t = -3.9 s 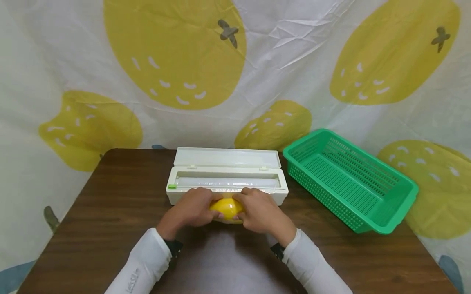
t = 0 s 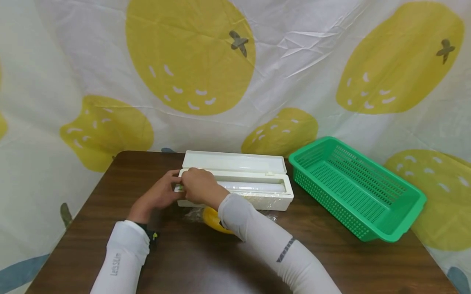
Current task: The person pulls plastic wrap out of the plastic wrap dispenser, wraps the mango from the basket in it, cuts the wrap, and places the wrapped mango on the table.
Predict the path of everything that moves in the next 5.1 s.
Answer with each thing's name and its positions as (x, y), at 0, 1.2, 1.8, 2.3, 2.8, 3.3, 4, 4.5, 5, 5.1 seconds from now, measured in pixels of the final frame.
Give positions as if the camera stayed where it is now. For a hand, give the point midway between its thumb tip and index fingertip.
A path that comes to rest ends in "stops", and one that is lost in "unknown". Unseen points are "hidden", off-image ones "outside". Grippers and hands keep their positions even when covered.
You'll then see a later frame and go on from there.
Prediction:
small green slide cutter: (180, 188) (184, 188) (192, 189) (199, 190) (203, 190) (222, 189) (231, 190) (233, 190) (236, 192) (237, 193)
right hand: (186, 189) (190, 188) (200, 187) (204, 187) (209, 188) (225, 189) (234, 188) (235, 188) (238, 191) (238, 191)

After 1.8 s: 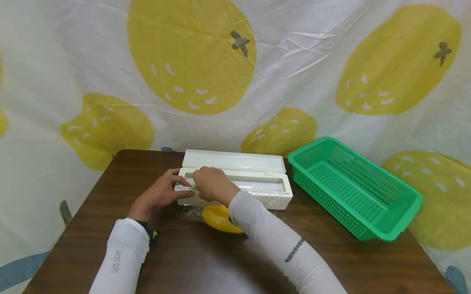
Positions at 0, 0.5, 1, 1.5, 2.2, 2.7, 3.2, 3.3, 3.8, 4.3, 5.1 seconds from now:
small green slide cutter: (192, 188) (199, 189) (203, 189) (222, 188) (231, 189) (233, 189) (236, 192) (236, 192) (239, 191) (252, 192) (263, 193)
right hand: (200, 186) (204, 186) (208, 187) (225, 188) (233, 187) (235, 187) (237, 190) (238, 190) (240, 189) (250, 189) (258, 188)

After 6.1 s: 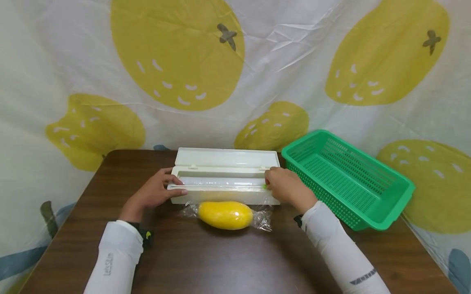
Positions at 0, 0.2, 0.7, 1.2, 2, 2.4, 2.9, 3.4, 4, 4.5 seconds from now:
small green slide cutter: (266, 187) (272, 187) (277, 188) (277, 188) (283, 190) stops
right hand: (261, 184) (267, 184) (272, 185) (272, 184) (277, 186) (250, 185) (230, 198) (230, 199) (231, 202) (229, 206)

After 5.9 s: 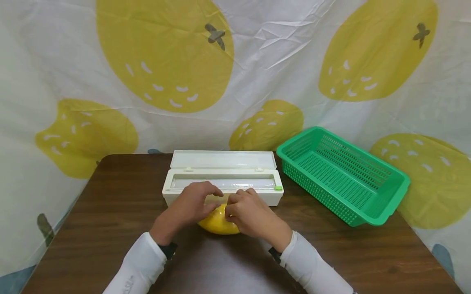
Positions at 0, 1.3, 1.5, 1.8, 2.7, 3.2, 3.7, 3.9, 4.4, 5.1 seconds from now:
yellow mango: (221, 220) (223, 226) (222, 219) (220, 219) (229, 214) (225, 213) (225, 211) (225, 209) (225, 204) (226, 202)
sheet of clear plastic wrap: (221, 217) (223, 226) (222, 221) (220, 220) (260, 204) (225, 213) (225, 211) (225, 209) (225, 204) (226, 202)
left hand: (219, 197) (224, 227) (227, 220) (225, 219) (228, 211) (223, 206) (224, 203) (222, 200) (219, 195) (221, 194)
right hand: (224, 214) (222, 219) (221, 215) (219, 215) (204, 204) (215, 195) (220, 192) (223, 190) (228, 186) (236, 178)

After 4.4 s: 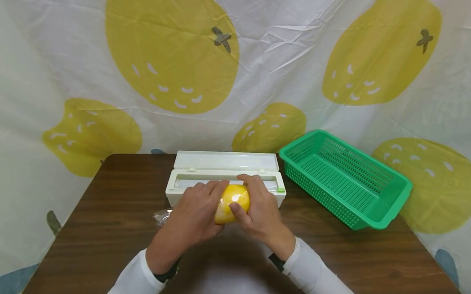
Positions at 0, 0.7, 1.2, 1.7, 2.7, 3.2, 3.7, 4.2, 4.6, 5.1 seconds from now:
yellow mango: (228, 205) (229, 202) (233, 202) (231, 202) (220, 202) (225, 198) (236, 186) stops
sheet of clear plastic wrap: (228, 205) (229, 202) (233, 202) (231, 202) (196, 209) (194, 204) (233, 186) (235, 187) stops
left hand: (222, 196) (224, 195) (226, 195) (227, 192) (248, 199) (243, 188) (225, 177) (228, 185) (225, 186) (207, 174)
right hand: (232, 187) (239, 179) (243, 178) (239, 177) (235, 177) (235, 176) (245, 168) (245, 169) (247, 168) (253, 170)

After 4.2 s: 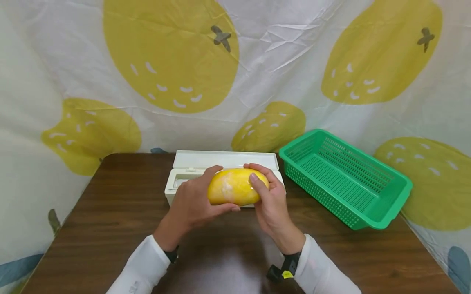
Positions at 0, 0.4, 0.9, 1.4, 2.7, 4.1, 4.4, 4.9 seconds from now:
yellow mango: (237, 187) (235, 189) (235, 189) (227, 192) (220, 190) (236, 179) (235, 179) (228, 185)
sheet of clear plastic wrap: (235, 187) (234, 189) (235, 189) (227, 192) (220, 190) (236, 179) (235, 179) (228, 185)
left hand: (228, 185) (225, 186) (206, 174) (201, 172) (197, 172) (213, 169) (214, 173) (213, 184)
right hand: (244, 168) (247, 168) (253, 170) (246, 176) (237, 178) (251, 165) (251, 166) (247, 168)

